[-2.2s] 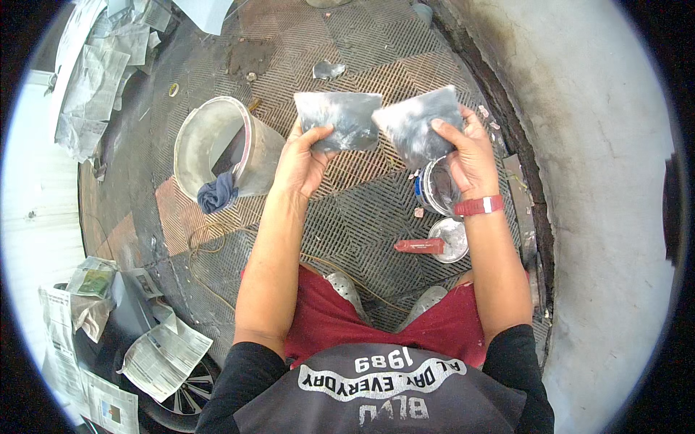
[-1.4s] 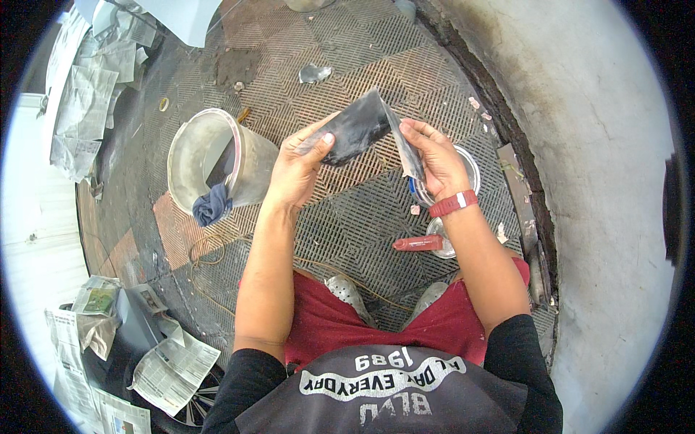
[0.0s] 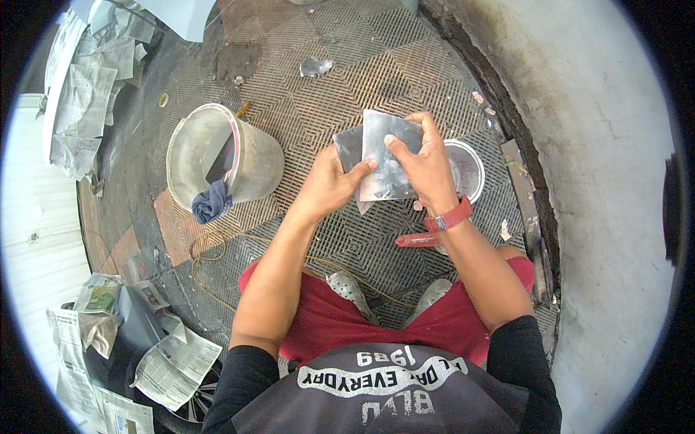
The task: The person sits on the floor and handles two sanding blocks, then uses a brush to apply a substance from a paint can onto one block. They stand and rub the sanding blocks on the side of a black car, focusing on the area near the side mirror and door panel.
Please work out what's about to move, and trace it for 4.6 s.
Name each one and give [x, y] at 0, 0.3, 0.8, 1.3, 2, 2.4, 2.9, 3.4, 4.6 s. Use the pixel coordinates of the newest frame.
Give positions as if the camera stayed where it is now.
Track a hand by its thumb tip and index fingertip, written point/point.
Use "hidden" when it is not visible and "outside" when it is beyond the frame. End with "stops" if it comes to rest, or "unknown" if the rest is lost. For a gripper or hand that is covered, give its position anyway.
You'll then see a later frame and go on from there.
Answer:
dark metal putty spreader: [349, 152] [349, 175] [348, 217] [337, 151] [341, 168] [328, 164] [309, 151] [313, 152] [349, 120]
grey metal putty spreader: [390, 155] [390, 145] [380, 163] [392, 138] [397, 152] [378, 157] [381, 173] [376, 166] [364, 165]
left hand: [376, 166]/[373, 146] [360, 148]/[359, 134] [362, 163]/[351, 150] [272, 134]/[352, 124] [357, 178]/[358, 155] [355, 168]/[354, 146] [299, 142]/[300, 134] [313, 154]/[298, 129] [341, 131]/[344, 142]
right hand: [387, 139]/[401, 125] [386, 133]/[399, 117] [377, 145]/[389, 126] [390, 122]/[399, 112] [392, 130]/[402, 116] [373, 142]/[384, 123] [383, 147]/[376, 133] [380, 156]/[380, 148] [371, 152]/[366, 141]

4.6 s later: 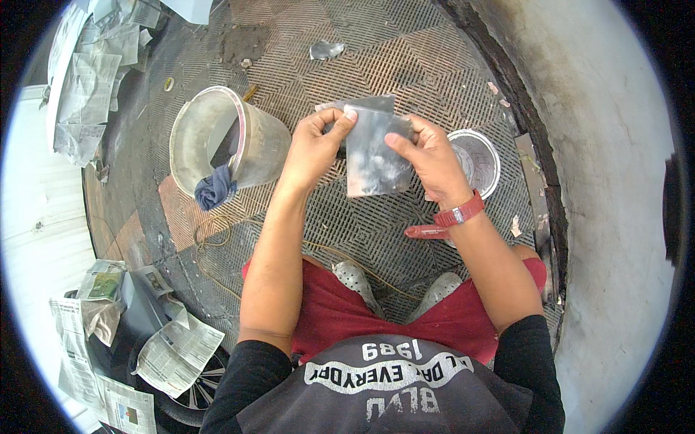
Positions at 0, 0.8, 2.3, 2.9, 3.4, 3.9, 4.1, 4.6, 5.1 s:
dark metal putty spreader: [364, 104] hidden [391, 171] [383, 109] [459, 89] [395, 165] [404, 230] [448, 235] hidden
grey metal putty spreader: [378, 152] [356, 106] [346, 100] [336, 82] [379, 105] [392, 117] [428, 193] hidden hidden
long metal stirring stick: hidden hidden hidden hidden [477, 186] [469, 200] [467, 176] [490, 160] [474, 160]
left hand: [355, 115]/[358, 127] [340, 105]/[350, 98] [341, 113]/[335, 96] [363, 103]/[371, 97] [355, 103]/[354, 88] [394, 151]/[391, 146] [411, 220]/[412, 203] [438, 249]/[439, 230] [418, 259]/[416, 246]
right hand: [386, 138]/[382, 127] [407, 117]/[396, 110] [386, 153]/[389, 157] [414, 123]/[405, 117] [484, 105]/[481, 95] [463, 208]/[466, 188] [469, 183]/[471, 175] [503, 159]/[502, 157] [487, 169]/[483, 163]

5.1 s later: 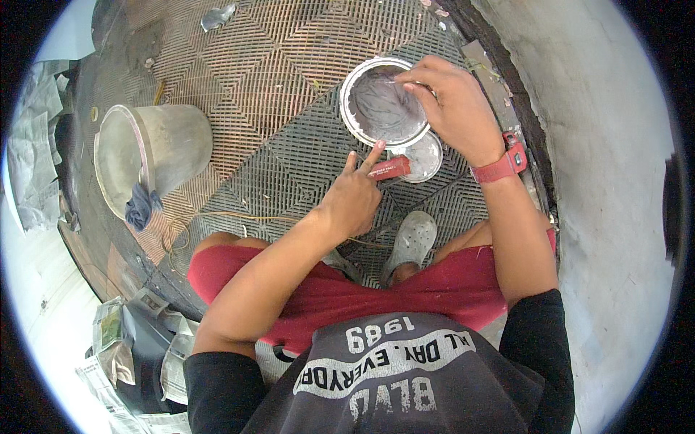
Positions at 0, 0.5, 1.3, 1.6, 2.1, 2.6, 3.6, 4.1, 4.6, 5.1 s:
dark metal putty spreader: hidden hidden hidden [347, 199] [350, 199] [350, 198] [359, 188] [364, 183] stops
left hand: [366, 210]/[361, 196] [376, 206]/[371, 190] [389, 196]/[386, 185] [391, 194]/[389, 182] [392, 196]/[391, 182] [391, 195]/[390, 183] [366, 196]/[363, 180] [352, 196]/[349, 182] [352, 196]/[350, 181] [357, 195]/[354, 173]
right hand: [414, 88]/[407, 81] [428, 76]/[423, 72] [396, 66]/[408, 65] [392, 74]/[405, 68] [388, 74]/[399, 66] [397, 71]/[397, 66] [400, 67]/[398, 64] [410, 69]/[406, 63] [394, 95]/[390, 89] [394, 93]/[389, 87]

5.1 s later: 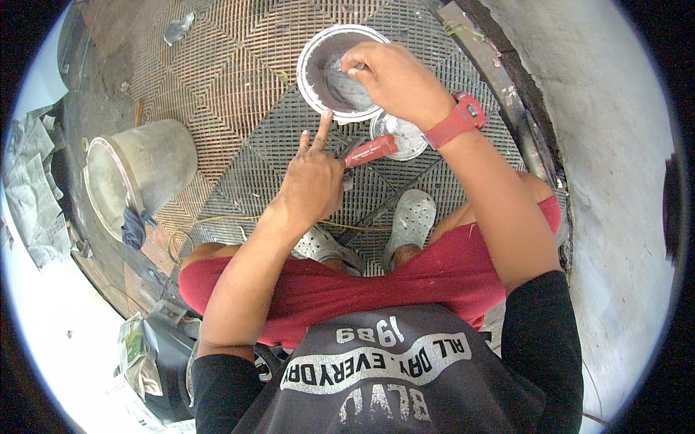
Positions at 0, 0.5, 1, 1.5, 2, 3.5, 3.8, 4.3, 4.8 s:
dark metal putty spreader: [346, 174] [349, 173] [352, 172] [181, 74] [160, 67] [169, 85] [159, 90] [142, 110] [139, 109]
long metal stirring stick: [338, 65] [326, 61] [331, 60] outside [105, 86] [276, 55] [336, 77] stops
red hardener tube: [370, 151] [370, 151] [370, 151] [370, 151] [370, 151] [370, 151] [370, 151] [376, 147] [440, 112]
left hand: [338, 183]/[333, 161] [345, 183]/[329, 165] [338, 176]/[335, 157] [164, 83]/[164, 69] [143, 84]/[149, 67] [127, 97]/[137, 85] [117, 101]/[125, 89] [97, 110]/[111, 83] [94, 119]/[110, 88]
right hand: [353, 70]/[349, 65] [356, 66]/[349, 57] [365, 28]/[369, 24] outside outside outside [392, 11]/[397, 18] [384, 139]/[384, 151] [424, 104]/[436, 101]

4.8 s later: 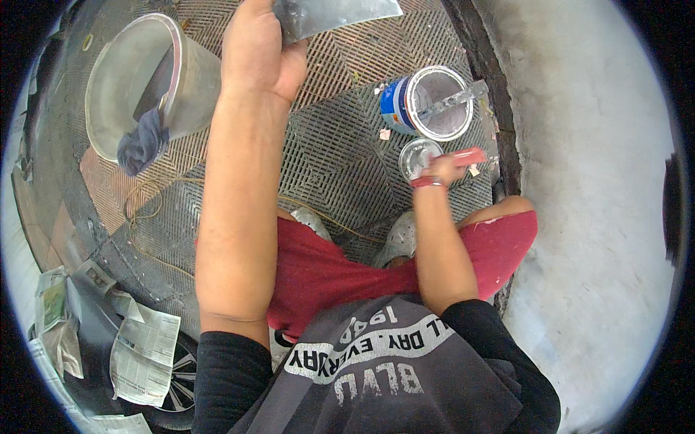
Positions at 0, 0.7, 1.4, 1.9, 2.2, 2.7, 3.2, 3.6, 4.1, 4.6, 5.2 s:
dark metal putty spreader: [335, 13] [342, 14] [366, 29] [386, 42] [385, 45] [395, 55] [400, 64] [402, 67] [392, 57] [400, 65] [400, 67]
grey metal putty spreader: hidden outside outside [362, 0] [362, 2] [370, 9] [377, 14] [377, 15] [359, 6] [367, 11] [364, 11]
red hardener tube: [462, 158] [498, 38] [482, 49] [491, 61] [478, 74] [478, 76] [482, 81] [478, 80] [471, 94] [464, 78] [456, 82]
left hand: outside [318, 1]/outside [357, 16]/[351, 7] [379, 27]/[376, 20] [378, 30]/[375, 22] [390, 41]/[387, 32] [398, 52]/[397, 44] [401, 55]/[399, 45] [389, 45]/[389, 37] [400, 51]/[398, 42] [399, 53]/[399, 44]
right hand: [450, 148]/[456, 149] [498, 65]/[479, 52] [484, 68]/[466, 64] [490, 62]/[464, 72] [483, 61]/[464, 60] [485, 61]/[460, 63] [482, 60]/[463, 75] [474, 64]/[458, 81] [453, 83]/[445, 82] [451, 80]/[440, 85] [446, 87]/[440, 92]

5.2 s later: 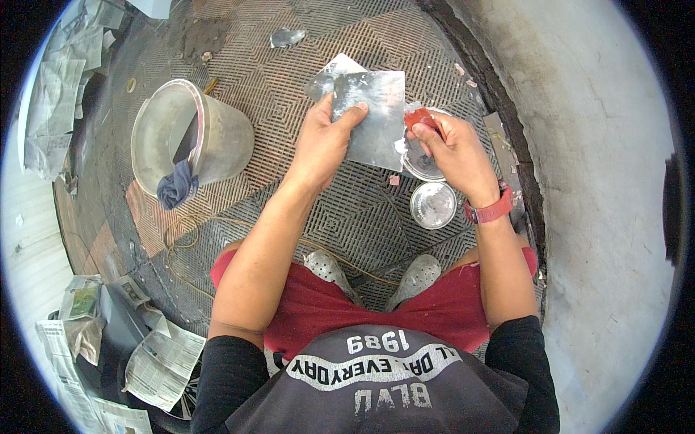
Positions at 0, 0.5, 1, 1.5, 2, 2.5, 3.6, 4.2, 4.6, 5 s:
dark metal putty spreader: [369, 118] [369, 120] [368, 119] [367, 118] [370, 119] [372, 121] [312, 81] [297, 326] hidden hidden
grey metal putty spreader: [329, 75] [329, 76] [328, 75] [327, 74] [328, 74] [334, 77] [291, 43] [239, 204] hidden hidden
red hardener tube: [420, 123] [417, 128] [420, 131] [433, 115] [420, 119] [416, 132] [378, 223] hidden hidden hidden
right hand: [416, 129]/[414, 135] [410, 131]/[410, 133] [411, 133]/[414, 135] [428, 108]/[426, 116] [416, 119]/[418, 124] [407, 131]/[411, 133] [371, 224]/[371, 219] [344, 165]/[312, 168] unknown

